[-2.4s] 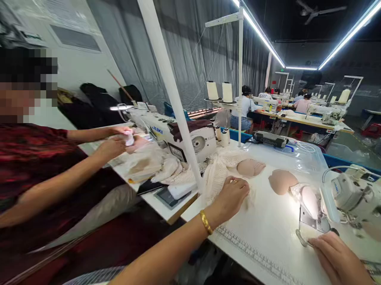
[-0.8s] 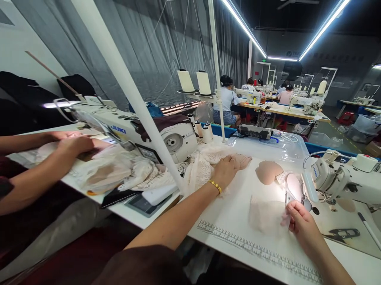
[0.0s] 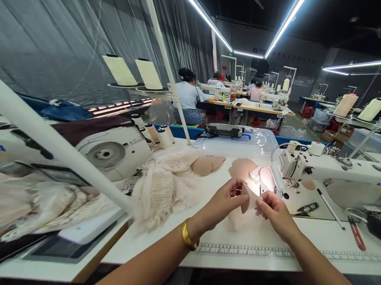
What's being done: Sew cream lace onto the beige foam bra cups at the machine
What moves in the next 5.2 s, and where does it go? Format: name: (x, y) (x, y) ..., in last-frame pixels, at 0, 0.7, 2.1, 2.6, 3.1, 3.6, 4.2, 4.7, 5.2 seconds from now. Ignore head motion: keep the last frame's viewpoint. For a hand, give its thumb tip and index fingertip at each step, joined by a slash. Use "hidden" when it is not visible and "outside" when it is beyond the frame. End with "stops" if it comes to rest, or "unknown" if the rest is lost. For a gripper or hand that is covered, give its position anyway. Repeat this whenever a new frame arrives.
cream lace piece: (249, 215) (253, 221) (267, 207) (267, 206) (266, 201) (268, 196) (266, 185) (254, 207) (259, 224)
beige foam bra cup: (243, 199) (252, 215) (267, 204) (266, 203) (266, 196) (267, 191) (265, 185) (256, 208) (260, 228)
left hand: (249, 194)/(246, 187) (257, 216)/(248, 209) (264, 206)/(263, 210) (265, 205)/(264, 210) (268, 200)/(265, 203) (270, 195)/(268, 199) (267, 191)/(267, 192) (260, 228)/(264, 227) (251, 206)/(253, 206)
right hand: (258, 199)/(261, 206) (273, 203)/(271, 209) (281, 209)/(271, 211) (281, 209)/(272, 210) (280, 204)/(273, 203) (281, 201)/(277, 204) (282, 200)/(275, 199) (265, 210)/(268, 194) (273, 226)/(279, 206)

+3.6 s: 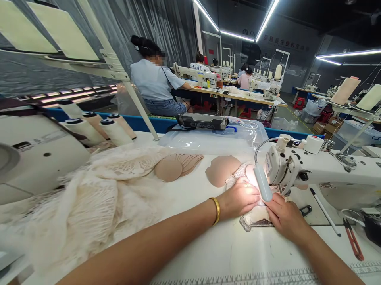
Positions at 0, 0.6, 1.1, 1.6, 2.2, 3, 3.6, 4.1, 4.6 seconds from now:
cream lace piece: (255, 203) (253, 190) (235, 225) (239, 251) (243, 248) (259, 245) (263, 235) (260, 233) (261, 220)
beige foam bra cup: (254, 198) (251, 190) (236, 227) (242, 255) (246, 249) (256, 223) (259, 217) (258, 217) (259, 212)
left hand: (257, 202)/(255, 207) (254, 196)/(254, 197) (239, 262)/(247, 251) (227, 229)/(233, 224) (233, 226)/(235, 227) (247, 231)/(246, 239) (252, 227)/(249, 231) (253, 226)/(250, 230) (245, 211)/(245, 217)
right hand: (271, 208)/(266, 211) (271, 208)/(263, 206) (248, 230)/(255, 204) (258, 253)/(267, 219) (258, 251)/(267, 217) (270, 209)/(263, 218) (275, 207)/(265, 209) unknown

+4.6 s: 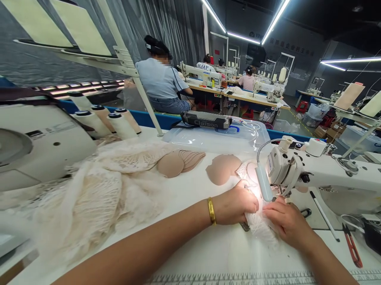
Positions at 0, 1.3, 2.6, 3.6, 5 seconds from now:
cream lace piece: (260, 220) (265, 207) (261, 205) (263, 206) (253, 189)
beige foam bra cup: (258, 212) (263, 205) (260, 203) (262, 204) (253, 189)
right hand: (272, 215)/(263, 217) (279, 202)/(273, 203) (277, 208)/(264, 201) (279, 200)/(273, 201) (273, 209)/(264, 208)

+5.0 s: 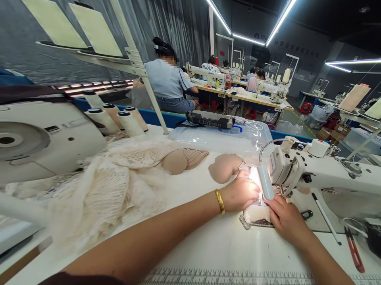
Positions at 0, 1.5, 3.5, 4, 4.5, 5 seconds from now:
cream lace piece: (255, 188) (240, 186) (214, 129) stops
beige foam bra cup: (255, 188) (241, 186) (214, 129) stops
black thread snips: (306, 215) (306, 215) (300, 224) (249, 229) (273, 225) (306, 226)
cream lace piece: hidden hidden hidden hidden (231, 204) (238, 224)
left hand: (252, 195)/(253, 199) (256, 205)/(258, 205) unknown
right hand: (273, 209)/(265, 208) (273, 208)/(265, 207) (303, 221)/(295, 222) (253, 231)/(252, 236) (282, 230)/(278, 225) (248, 205)/(250, 211)

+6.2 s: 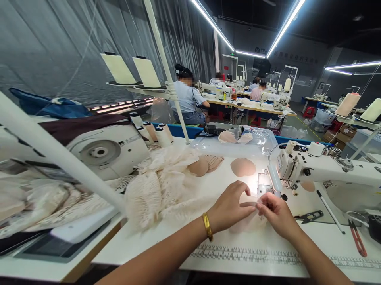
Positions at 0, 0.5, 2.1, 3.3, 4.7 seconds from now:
cream lace piece: (254, 217) (248, 191) (259, 198) (260, 186) (253, 212)
beige foam bra cup: (252, 211) (248, 189) (262, 194) (262, 184) (253, 214)
left hand: (252, 207)/(250, 197) (238, 190)/(239, 192) (264, 202)/(260, 208) (265, 193)/(269, 196) (252, 201)/(254, 196)
right hand: (257, 204)/(259, 210) (266, 206)/(259, 210) (278, 206)/(267, 204) (279, 202)/(274, 205) (266, 216)/(271, 198)

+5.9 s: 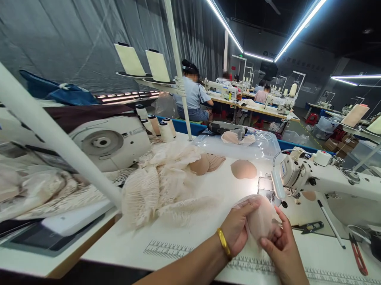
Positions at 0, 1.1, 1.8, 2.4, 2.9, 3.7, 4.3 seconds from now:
cream lace piece: (261, 218) (272, 235) (270, 226) (270, 218) (271, 215) (270, 208) (266, 198)
beige foam bra cup: (262, 219) (271, 218) (270, 214) (270, 209) (270, 208) (269, 206) (265, 196)
left hand: (261, 200)/(262, 203) (254, 223)/(265, 230) (252, 214)/(263, 220) (251, 207)/(257, 210) (253, 204)/(263, 208) (258, 222)/(259, 210) (255, 203)/(264, 207)

